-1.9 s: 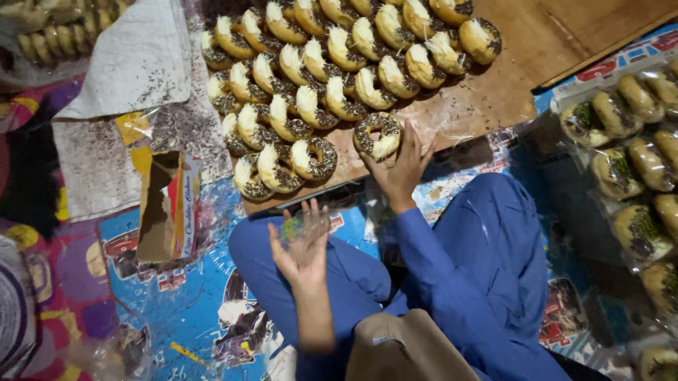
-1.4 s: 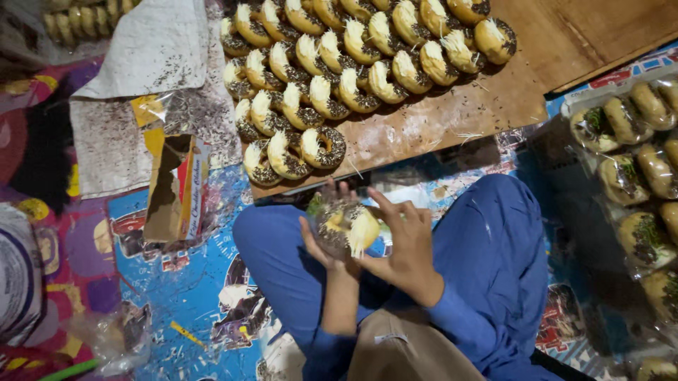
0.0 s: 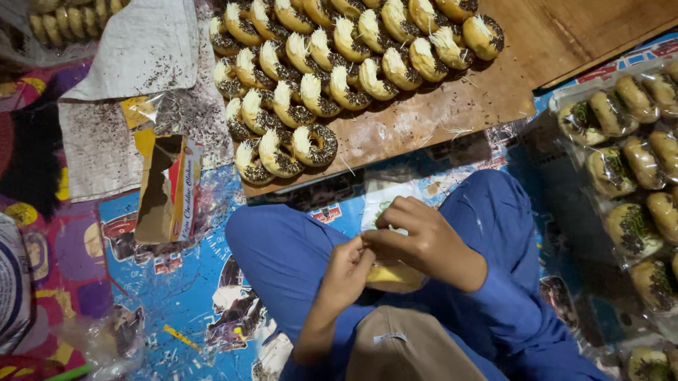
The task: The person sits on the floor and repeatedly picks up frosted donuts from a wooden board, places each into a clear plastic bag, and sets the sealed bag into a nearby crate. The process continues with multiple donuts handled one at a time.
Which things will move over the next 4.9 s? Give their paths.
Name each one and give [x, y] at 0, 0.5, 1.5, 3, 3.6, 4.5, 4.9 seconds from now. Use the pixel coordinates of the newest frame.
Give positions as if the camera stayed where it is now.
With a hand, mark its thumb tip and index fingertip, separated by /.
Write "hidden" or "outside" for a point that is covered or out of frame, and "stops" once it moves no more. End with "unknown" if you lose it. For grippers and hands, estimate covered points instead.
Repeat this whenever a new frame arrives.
cheese and chocolate sprinkle donut: [392, 274] [346, 245] [319, 234] [341, 202] stops
cheese and chocolate sprinkle donut: [315, 144] [315, 144] [315, 144] [351, 134] [346, 226] [334, 224] [310, 213]
clear plastic bag with green logo: [392, 272] [346, 245] [319, 237] [341, 202] stops
clear plastic bag with green logo: hidden hidden hidden [276, 229] [301, 220] [321, 222] [304, 211]
left hand: [374, 252]/[382, 246] [334, 235]/[340, 216] [304, 233]/[304, 240] [252, 226]/[263, 216] [274, 223]/[286, 201] [293, 230]/[302, 194] [305, 222]/[321, 190]
right hand: [380, 253]/[369, 229] [471, 178]/[467, 174] [346, 228]/[348, 236] [358, 151]/[382, 107] [344, 244]/[373, 180] [338, 251]/[351, 173] [342, 243]/[337, 204]

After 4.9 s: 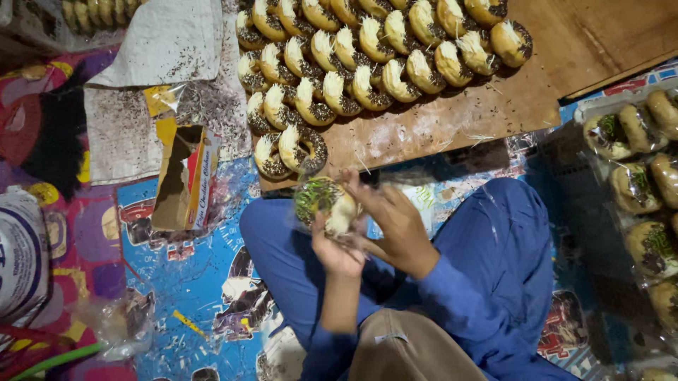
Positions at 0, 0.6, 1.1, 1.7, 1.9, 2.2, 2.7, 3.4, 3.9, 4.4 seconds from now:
cheese and chocolate sprinkle donut: [326, 206] [399, 269] [396, 263] [376, 221] [369, 260] [369, 270] [326, 230] [352, 196] [348, 203] [348, 203]
clear plastic bag with green logo: [322, 204] [400, 266] [403, 261] [376, 219] [370, 258] [370, 266] [326, 231] [352, 195] [348, 203] [348, 203]
clear plastic bag with green logo: hidden hidden hidden hidden hidden hidden hidden [401, 207] [405, 230] [385, 221]
left hand: [322, 216]/[337, 186] [382, 242]/[381, 248] [385, 244]/[383, 241] [347, 247]/[328, 218] [349, 227]/[353, 224] [351, 250]/[347, 246] [306, 237]/[302, 244] [356, 208]/[341, 192] [381, 215]/[390, 216] [355, 214]/[364, 209]
right hand: [357, 237]/[355, 198] [387, 237]/[382, 218] [409, 239]/[397, 223] [377, 238]/[385, 213] [384, 223]/[383, 234] [380, 224]/[374, 244] [348, 236]/[349, 243] [401, 200]/[400, 197] [404, 228]/[394, 217] [402, 229]/[394, 203]

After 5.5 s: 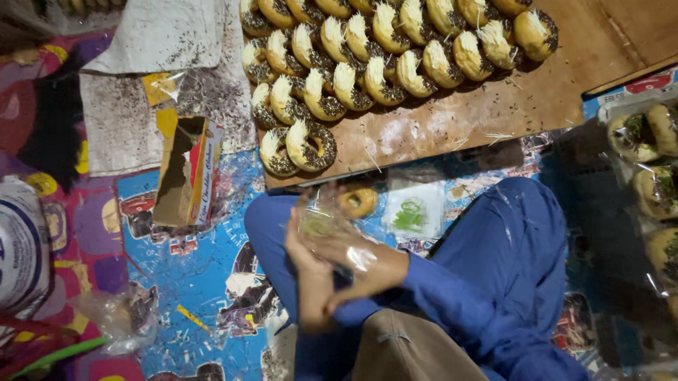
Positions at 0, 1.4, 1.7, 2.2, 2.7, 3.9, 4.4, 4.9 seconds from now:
cheese and chocolate sprinkle donut: [310, 145] [331, 231] [313, 221] [410, 294] [402, 275] [345, 237] [321, 229] [358, 201]
clear plastic bag with green logo: [326, 228] [321, 229] [313, 221] [410, 291] [404, 272] [345, 235] [322, 232] [358, 201]
left hand: [287, 217]/[306, 198] [285, 237]/[296, 191] [284, 237]/[298, 185] [390, 265]/[391, 262] [378, 264]/[380, 265] [300, 208]/[304, 215] [301, 225]/[300, 230] [358, 203]/[343, 189]
right hand: [332, 278]/[321, 222] [343, 255]/[368, 187] [344, 249]/[355, 203] [383, 257]/[381, 233] [426, 249]/[414, 233] [364, 198]/[360, 204] [378, 218]/[384, 220] [416, 196]/[414, 189]

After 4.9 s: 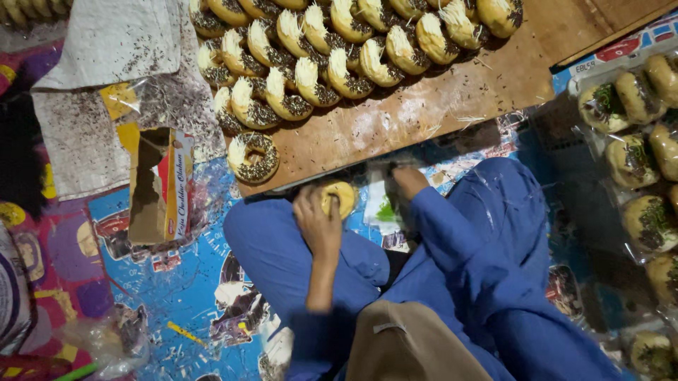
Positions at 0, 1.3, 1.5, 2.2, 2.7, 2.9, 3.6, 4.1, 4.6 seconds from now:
cheese and chocolate sprinkle donut: [253, 157] [253, 157] [331, 148] [311, 231] [297, 220] [351, 249] [360, 266] [350, 235] [317, 243]
clear plastic bag with green logo: [390, 193] [234, 255] [251, 234] [271, 227] [289, 227] [353, 257] [360, 268] [349, 240] [315, 243]
left hand: [337, 201]/[319, 189] [201, 259]/[207, 248] [215, 242]/[232, 216] [260, 246]/[273, 196] [282, 229]/[300, 194] [312, 232]/[297, 213] [339, 260]/[344, 245] [322, 278]/[295, 241] [274, 231]/[279, 229]
right hand: [397, 184]/[394, 177] [352, 173]/[383, 133] [324, 178]/[358, 129] [312, 259]/[338, 194] [328, 256]/[312, 260] [343, 253]/[327, 246] [410, 206]/[410, 194] [356, 255]/[359, 224] [353, 199]/[347, 210]

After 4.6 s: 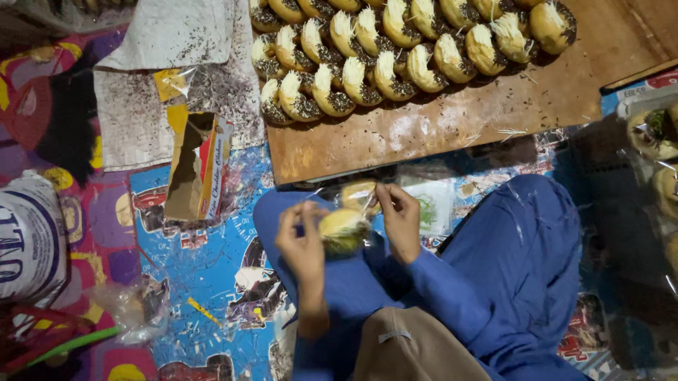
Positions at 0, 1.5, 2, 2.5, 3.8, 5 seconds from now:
cheese and chocolate sprinkle donut: hidden hidden [473, 184] [583, 272] outside hidden
cheese and chocolate sprinkle donut: hidden hidden [465, 198] [569, 290] outside hidden
cheese and chocolate sprinkle donut: [360, 197] hidden [470, 211] [581, 315] outside hidden
cheese and chocolate sprinkle donut: [342, 232] [367, 195] [445, 228] [547, 328] outside hidden
clear plastic bag with green logo: hidden hidden [473, 184] [583, 272] outside hidden
clear plastic bag with green logo: hidden hidden [465, 198] [569, 290] outside hidden
clear plastic bag with green logo: [360, 197] hidden [470, 211] [581, 315] outside hidden
clear plastic bag with green logo: [342, 230] [370, 195] [449, 228] [552, 329] outside hidden
clear plastic bag with green logo: hidden [426, 208] [426, 208] [426, 208] [426, 208] [448, 192]
left hand: [306, 211]/[310, 211] [367, 190]/[351, 188] [450, 231]/[423, 177] [558, 350]/[596, 280] [430, 212]/[428, 183] [483, 237]/[470, 198]
right hand: [383, 192]/[376, 203] [365, 200]/[399, 189] [445, 238]/[489, 193] [534, 332]/[620, 296] outside [455, 211]/[474, 163]

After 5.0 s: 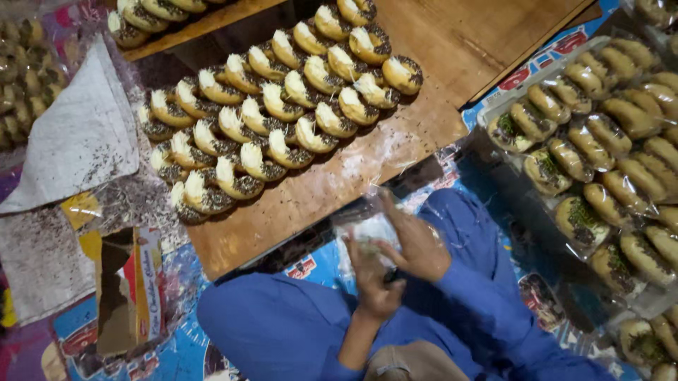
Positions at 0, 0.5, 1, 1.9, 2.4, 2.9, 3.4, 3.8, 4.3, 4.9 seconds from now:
cheese and chocolate sprinkle donut: [403, 74] [409, 63] [411, 128] [380, 311] [387, 318] [314, 280] [341, 331] [297, 299] [324, 249] [320, 255]
clear plastic bag with green logo: [366, 235] [303, 245] [287, 244] [377, 310] [390, 319] [313, 281] [341, 331] [297, 302] [324, 249] [320, 255]
left hand: [397, 270]/[375, 239] [275, 240]/[282, 227] [257, 248]/[274, 221] [351, 287]/[344, 268] [364, 306]/[361, 307] [325, 321]/[299, 285] [293, 301]/[300, 299] [273, 317]/[271, 325] [323, 252]/[310, 246] [338, 237]/[332, 215]
right hand: [372, 253]/[371, 206] [393, 62]/[443, 26] [401, 145]/[438, 102] [352, 297]/[339, 286] [385, 321]/[363, 302] [388, 284]/[385, 243] [337, 284]/[330, 291] [320, 285]/[324, 288] [364, 230]/[366, 228] [378, 284]/[358, 240]

